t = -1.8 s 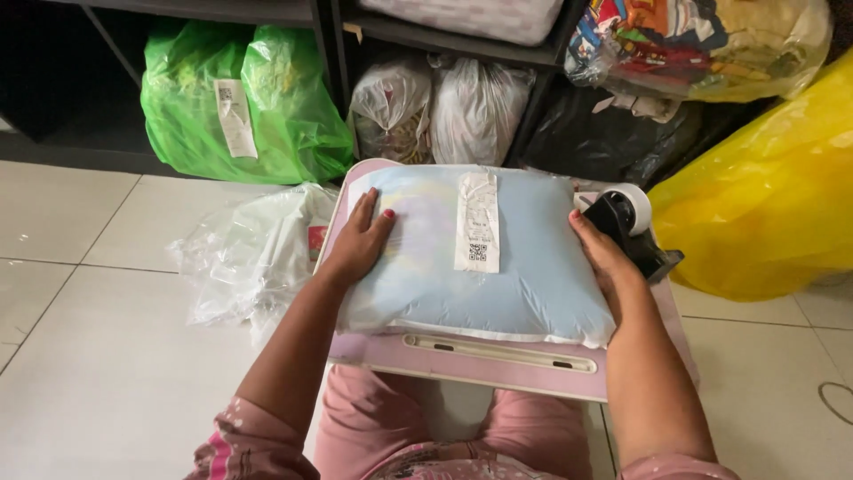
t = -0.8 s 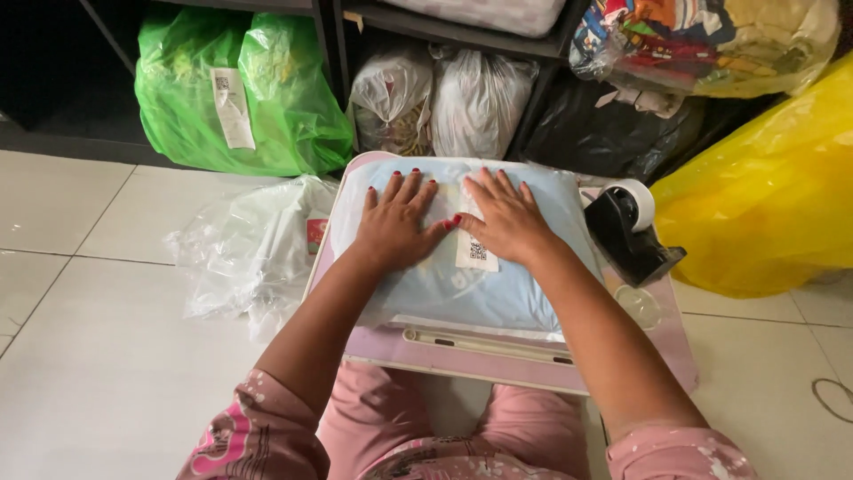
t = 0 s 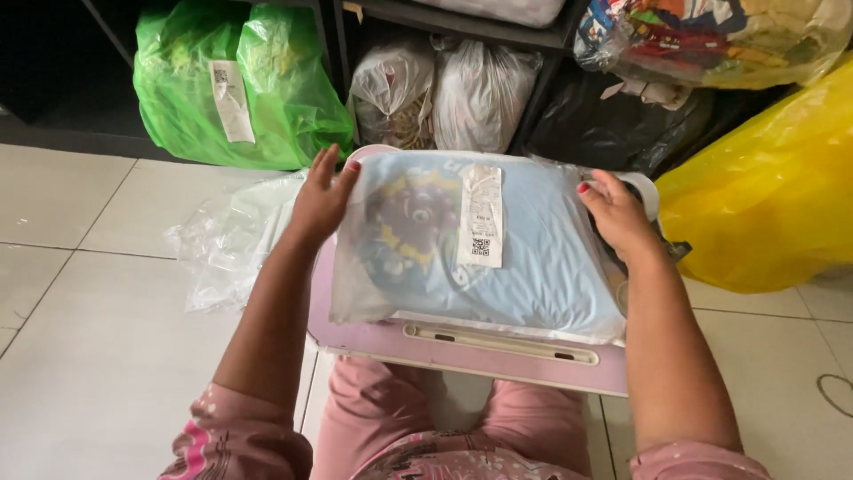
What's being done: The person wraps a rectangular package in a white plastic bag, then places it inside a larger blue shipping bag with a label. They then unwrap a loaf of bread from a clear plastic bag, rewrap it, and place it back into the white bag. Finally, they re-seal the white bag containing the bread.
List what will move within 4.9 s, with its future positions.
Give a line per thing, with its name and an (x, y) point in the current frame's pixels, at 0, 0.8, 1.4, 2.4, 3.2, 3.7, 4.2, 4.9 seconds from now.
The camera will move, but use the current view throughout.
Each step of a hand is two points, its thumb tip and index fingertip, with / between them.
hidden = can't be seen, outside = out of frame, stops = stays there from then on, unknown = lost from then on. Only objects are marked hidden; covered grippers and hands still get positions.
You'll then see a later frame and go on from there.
left hand: (362, 173)/(343, 154) (319, 199)/(336, 218) (352, 235)/(333, 217) (361, 260)/(325, 221) (401, 255)/(379, 211) (369, 199)/(347, 184) (366, 236)/(348, 203) (349, 239)/(333, 218)
right hand: (576, 191)/(589, 175) (606, 226)/(592, 228) (604, 248)/(600, 246) (592, 275)/(611, 242) (554, 272)/(562, 229) (613, 222)/(609, 206) (619, 242)/(610, 222) (616, 264)/(615, 247)

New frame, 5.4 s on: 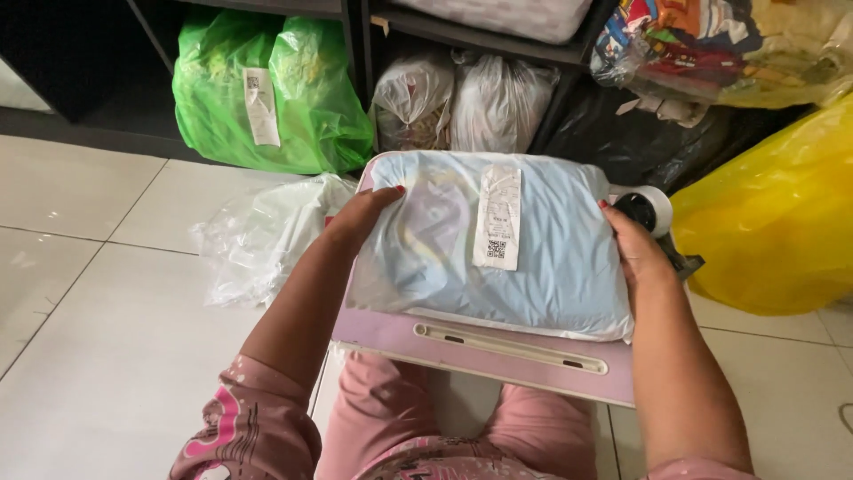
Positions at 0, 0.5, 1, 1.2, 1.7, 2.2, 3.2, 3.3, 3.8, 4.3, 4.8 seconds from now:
white plastic package of light blue clothes: (490, 245) (481, 230) (479, 219) (474, 225) (472, 224) (476, 219) (469, 222) (466, 221) (461, 218) (469, 239) (481, 240)
left hand: (406, 190)/(396, 191) (366, 248)/(369, 224) (452, 202)/(432, 184) (480, 211)/(474, 203) (502, 257)/(484, 230) (518, 245)/(527, 239) (517, 236)/(518, 252) (524, 246)/(525, 252) (515, 256)/(513, 247) (476, 379)/(475, 314) (433, 375)/(427, 325)
right hand: (603, 203)/(597, 211) (597, 278)/(597, 250) (545, 211)/(540, 195) (509, 179)/(512, 176) (527, 186)/(532, 183) (558, 225)/(559, 191) (532, 245)/(534, 238) (536, 242)/(541, 224) (521, 258)/(526, 244) (510, 389)/(505, 385) (523, 399)/(522, 365)

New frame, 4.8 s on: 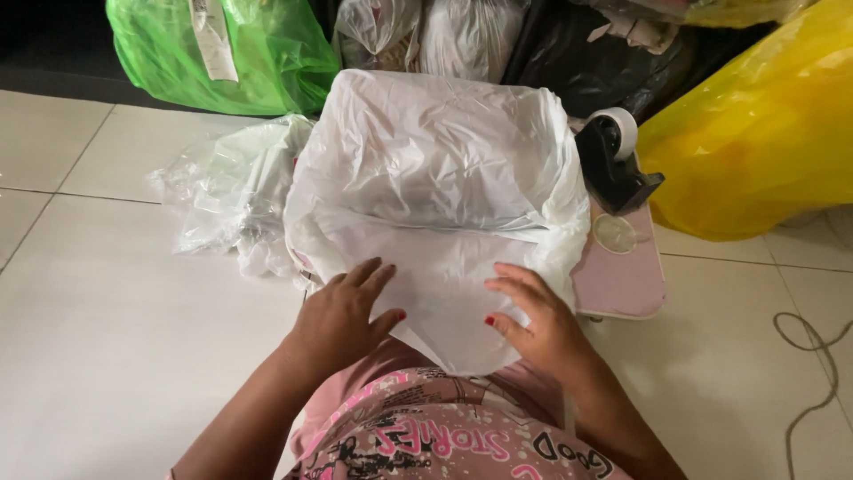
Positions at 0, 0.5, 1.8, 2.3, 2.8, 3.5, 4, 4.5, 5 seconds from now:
white plastic package of light blue clothes: (440, 180) (433, 197) (429, 186) (429, 186) (429, 186) (429, 186) (427, 197) (435, 175) (439, 168)
piece of clear tape: hidden hidden (646, 195) (637, 212) (658, 196) (533, 233) (555, 248) (549, 218) (480, 150)
left hand: (398, 317)/(388, 269) (485, 333)/(491, 298) (620, 208)/(609, 192) (618, 206)/(605, 193) (644, 183)/(639, 179) (509, 236)/(512, 233) (434, 379)/(455, 323) (450, 199)/(452, 209) (439, 154)/(450, 180)
right hand: (488, 330)/(486, 298) (678, 184)/(677, 178) (646, 199)/(643, 201) (638, 216)/(639, 214) (670, 203)/(671, 186) (544, 227)/(549, 197) (555, 256)/(561, 245) (557, 239)/(561, 224) (496, 168)/(494, 164)

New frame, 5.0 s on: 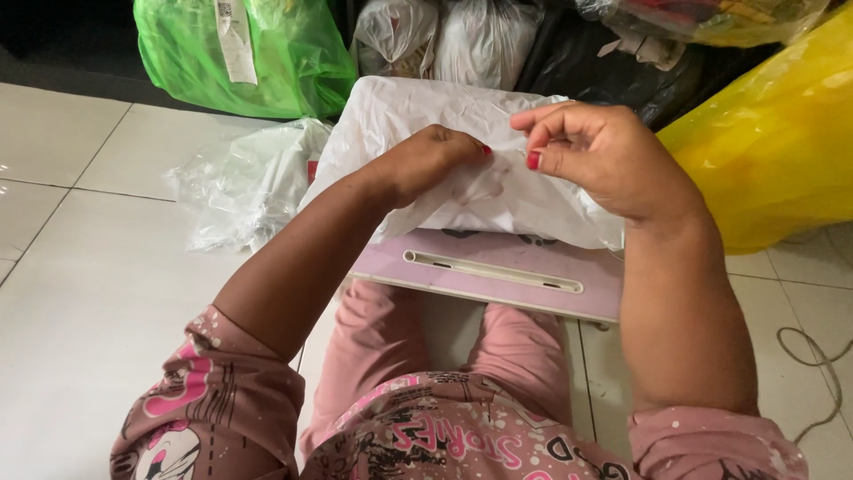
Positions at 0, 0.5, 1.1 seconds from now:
piece of clear tape: (521, 147) (500, 140) (493, 141)
right hand: (535, 166)/(534, 161) (515, 154)/(515, 143) (514, 142)/(510, 134)

